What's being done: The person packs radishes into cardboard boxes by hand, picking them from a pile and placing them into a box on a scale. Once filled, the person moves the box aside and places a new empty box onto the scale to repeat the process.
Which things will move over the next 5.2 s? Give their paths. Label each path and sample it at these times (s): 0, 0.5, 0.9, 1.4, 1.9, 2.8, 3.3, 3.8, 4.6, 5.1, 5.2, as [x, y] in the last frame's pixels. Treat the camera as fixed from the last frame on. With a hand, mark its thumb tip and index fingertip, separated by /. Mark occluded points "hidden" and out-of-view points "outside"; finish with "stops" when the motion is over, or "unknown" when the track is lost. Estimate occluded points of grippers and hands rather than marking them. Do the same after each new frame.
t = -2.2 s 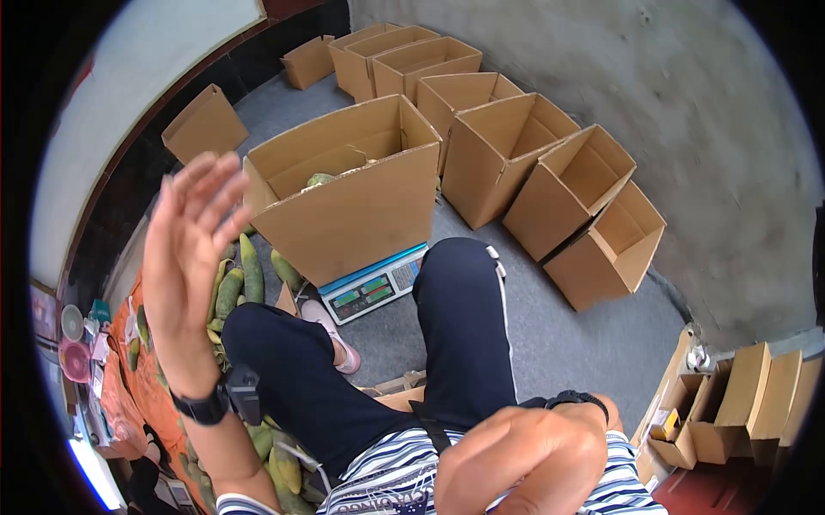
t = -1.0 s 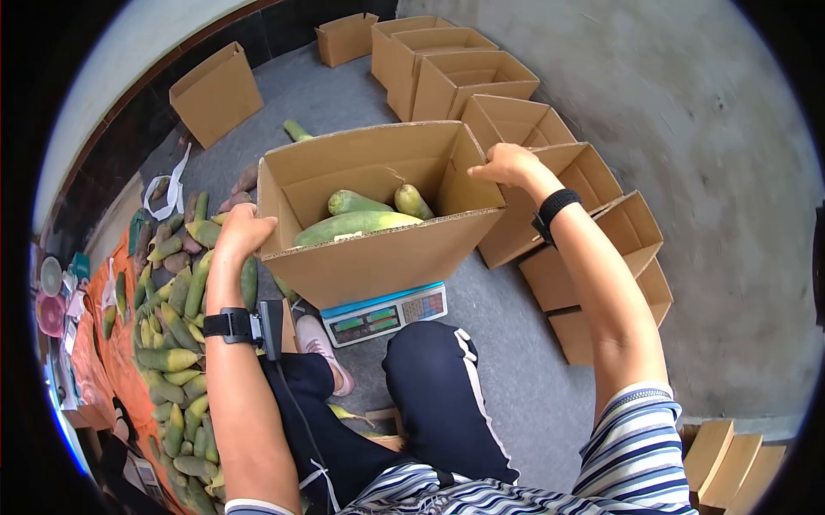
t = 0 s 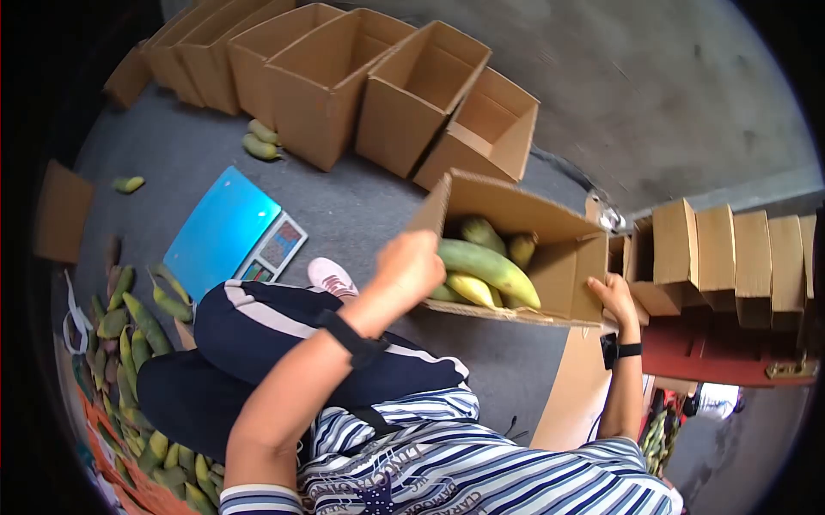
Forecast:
cardboard box of radishes: [509, 255] [548, 322] [514, 320] [544, 328] [581, 382] [542, 376] [542, 376] hidden hidden hidden hidden
open cardboard box: [480, 131] [480, 131] [480, 131] [480, 131] [480, 131] [447, 192] [430, 194] [230, 154] [163, 231] [181, 216] [184, 214]
left hand: [430, 258]/[425, 255] [364, 219]/[347, 232] [239, 222]/[235, 236] [263, 209]/[258, 219] [284, 184]/[278, 197] [232, 183]/[228, 198] [179, 182]/[185, 189] [176, 201]/[156, 198] [133, 217]/[107, 214] unknown
right hand: [590, 282]/[599, 289] [621, 286]/[627, 278] [488, 300]/[492, 284] [513, 330]/[520, 309] [562, 378]/[569, 370] [397, 219]/[406, 213] [444, 238]/[450, 232] [259, 197]/[257, 192] [155, 221]/[139, 204] [183, 212]/[174, 180] [193, 219]/[185, 192]

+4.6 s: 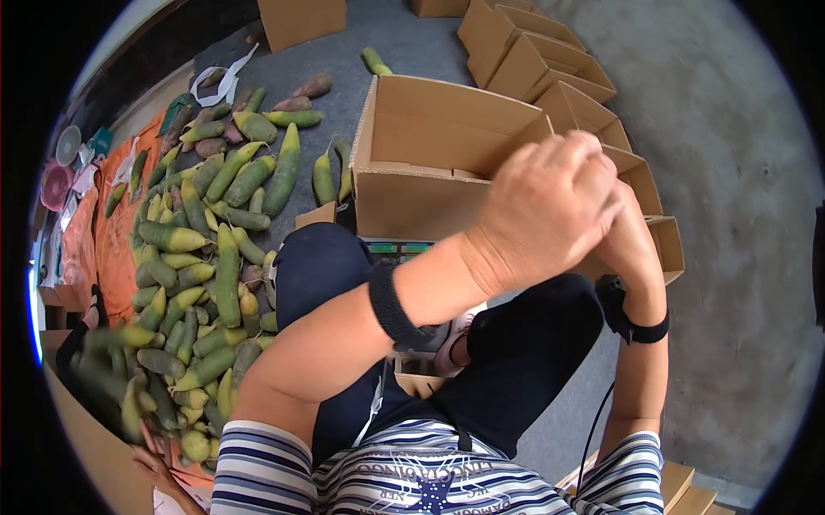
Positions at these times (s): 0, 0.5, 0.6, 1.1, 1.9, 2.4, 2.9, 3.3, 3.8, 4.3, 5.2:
open cardboard box: [445, 157] [461, 164] [459, 164] [452, 157] [459, 162] [467, 162] [469, 169] [458, 168] [451, 167] [461, 168] [473, 169]
green radish: [227, 274] [227, 274] [227, 274] [227, 266] [241, 256] [458, 142] hidden hidden hidden hidden hidden
dull green radish: hidden hidden hidden hidden hidden hidden hidden [288, 378] [288, 378] [277, 331] [460, 181]
left hand: [612, 212]/[603, 176] [217, 64]/[248, 52] [177, 126]/[193, 123] [234, 299]/[215, 295] [230, 267]/[238, 270] [422, 149]/[410, 105] [446, 107]/[435, 103] [275, 287]/[265, 281] [258, 369]/[239, 350] [269, 343]/[247, 324] [463, 134]/[459, 114]
right hand: [565, 203]/[559, 170] [516, 190]/[531, 162] [505, 199]/[516, 174] [499, 204]/[514, 199] [498, 204]/[509, 195] [498, 207]/[505, 198] [499, 206]/[507, 199] [497, 207]/[509, 203] [494, 207]/[509, 200] [496, 207]/[510, 201] [492, 213]/[506, 206]

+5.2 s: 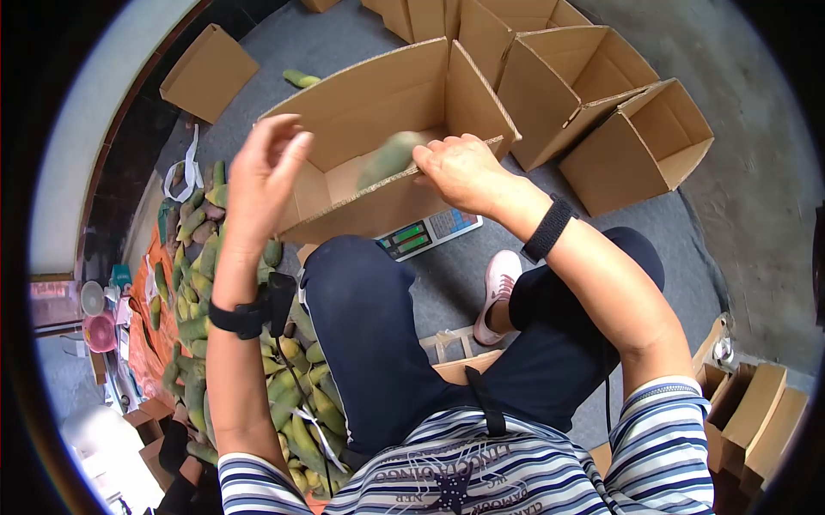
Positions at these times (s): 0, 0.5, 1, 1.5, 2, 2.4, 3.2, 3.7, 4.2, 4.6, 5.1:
open cardboard box: [389, 142] [370, 155] [358, 159] [367, 154] [371, 149] [373, 148] [354, 155] [353, 150] [359, 152] [367, 144] [371, 137]
dull green radish: [389, 158] [363, 164] stops
tapered green radish: hidden [335, 400] [345, 391] [324, 384] [167, 251] [385, 135] stops
pale green radish with long root: [317, 354] [317, 354] [317, 354] [317, 354] [317, 354] [317, 354] [335, 350] [342, 351] [283, 353] [210, 259] [359, 148]
left hand: [304, 140]/[298, 120] [297, 326]/[291, 324] [349, 366]/[328, 363] [338, 380]/[316, 373] [126, 334]/[108, 325] [262, 193]/[251, 182] [361, 360]/[361, 353] [362, 350]/[361, 345] [273, 357]/[260, 351] [167, 322]/[153, 299] [275, 173]/[287, 168]
right hand: [420, 181]/[433, 165] [420, 173]/[430, 156] [415, 175]/[421, 155] [417, 173]/[427, 155] [421, 176]/[429, 156] [422, 179]/[428, 159] [417, 177]/[417, 151] [417, 176]/[417, 150] [419, 178]/[421, 151] [422, 179]/[426, 154] [422, 183]/[426, 157]

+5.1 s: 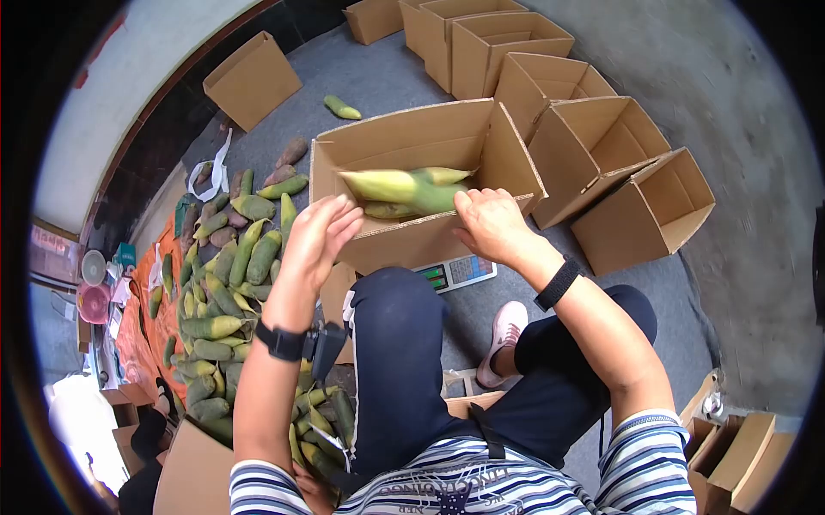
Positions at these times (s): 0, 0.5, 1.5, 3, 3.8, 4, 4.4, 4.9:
open cardboard box: [423, 183] [417, 190] [407, 188] [404, 193] [411, 193] [411, 195] [420, 194] [429, 189]
pale green radish with long root: [402, 189] [411, 209] stops
short green radish: hidden hidden [311, 336] [418, 196] stops
yellow-green radish: hidden hidden hidden [303, 405] [312, 396] [317, 399] [242, 310] [402, 182]
left hand: [338, 198]/[343, 196] [310, 301]/[309, 293] [318, 362]/[297, 356] [351, 396]/[338, 389] [324, 411]/[304, 397] [331, 411]/[308, 402] [266, 327]/[230, 309] [357, 190]/[335, 149]

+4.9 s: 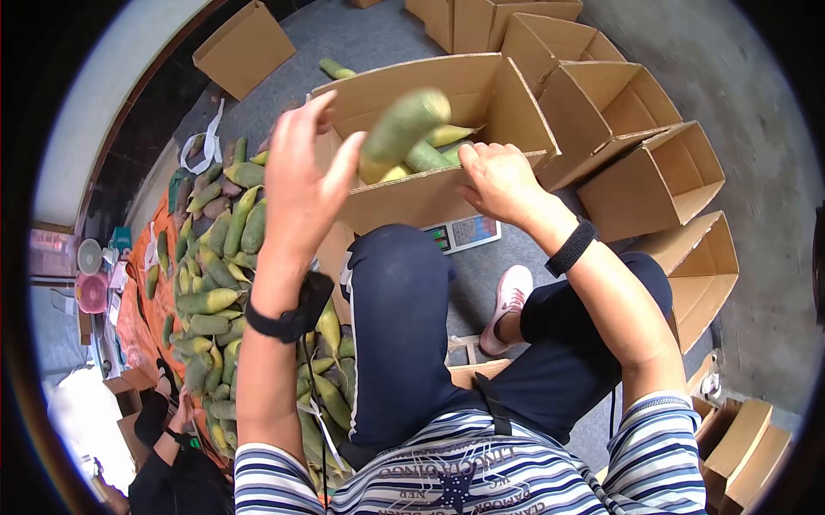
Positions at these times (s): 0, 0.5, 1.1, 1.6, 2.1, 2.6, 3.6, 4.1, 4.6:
open cardboard box: [432, 142] [415, 150] [392, 143] [398, 145] [407, 146] [416, 145] [427, 143] [436, 149] [441, 150]
yellow-green radish: [402, 133] [410, 153] [417, 172] [417, 172] hidden hidden hidden hidden hidden
plump green radish with yellow tip: [327, 322] [327, 322] [321, 301] [314, 312] [300, 280] [307, 225] [416, 121] stops
left hand: [352, 138]/[327, 93] [321, 314]/[308, 307] [337, 315]/[316, 315] [298, 317]/[322, 315] [276, 298]/[313, 285] [308, 276]/[285, 238] [337, 299]/[333, 279] [353, 349]/[350, 337] [357, 353]/[355, 345]
right hand: [464, 186]/[474, 163] [464, 187]/[471, 163] [458, 184]/[464, 159] [460, 184]/[466, 157] [463, 186]/[470, 161] [464, 187]/[470, 160] [469, 187]/[478, 164] [467, 164]/[477, 143] [478, 168]/[489, 152]

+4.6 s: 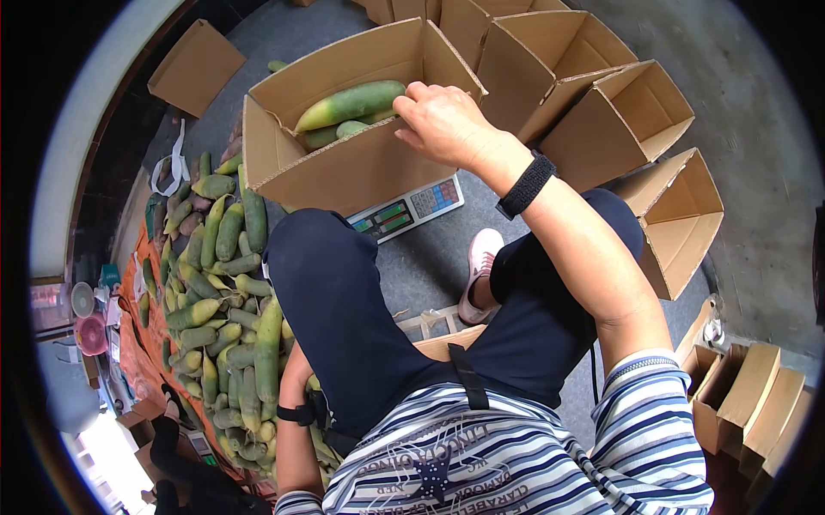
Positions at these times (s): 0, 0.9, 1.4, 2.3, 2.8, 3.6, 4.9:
open cardboard box: [358, 118] [324, 146] [325, 144] [345, 120] [353, 123] [370, 136] [362, 117]
large green radish: hidden [343, 376] [319, 377] [306, 124] [358, 117] stops
left hand: [328, 338]/[327, 330] [341, 365]/[326, 363] [317, 370]/[302, 360] [221, 160]/[229, 153] [296, 275]/[269, 241] [259, 305]/[217, 247] [255, 118]/[229, 128]
right hand: [404, 130]/[412, 113] [400, 135]/[403, 116] [402, 134]/[404, 113] [409, 142]/[411, 121] [407, 144]/[410, 120] [598, 255]/[602, 255] [622, 511]/[564, 500]

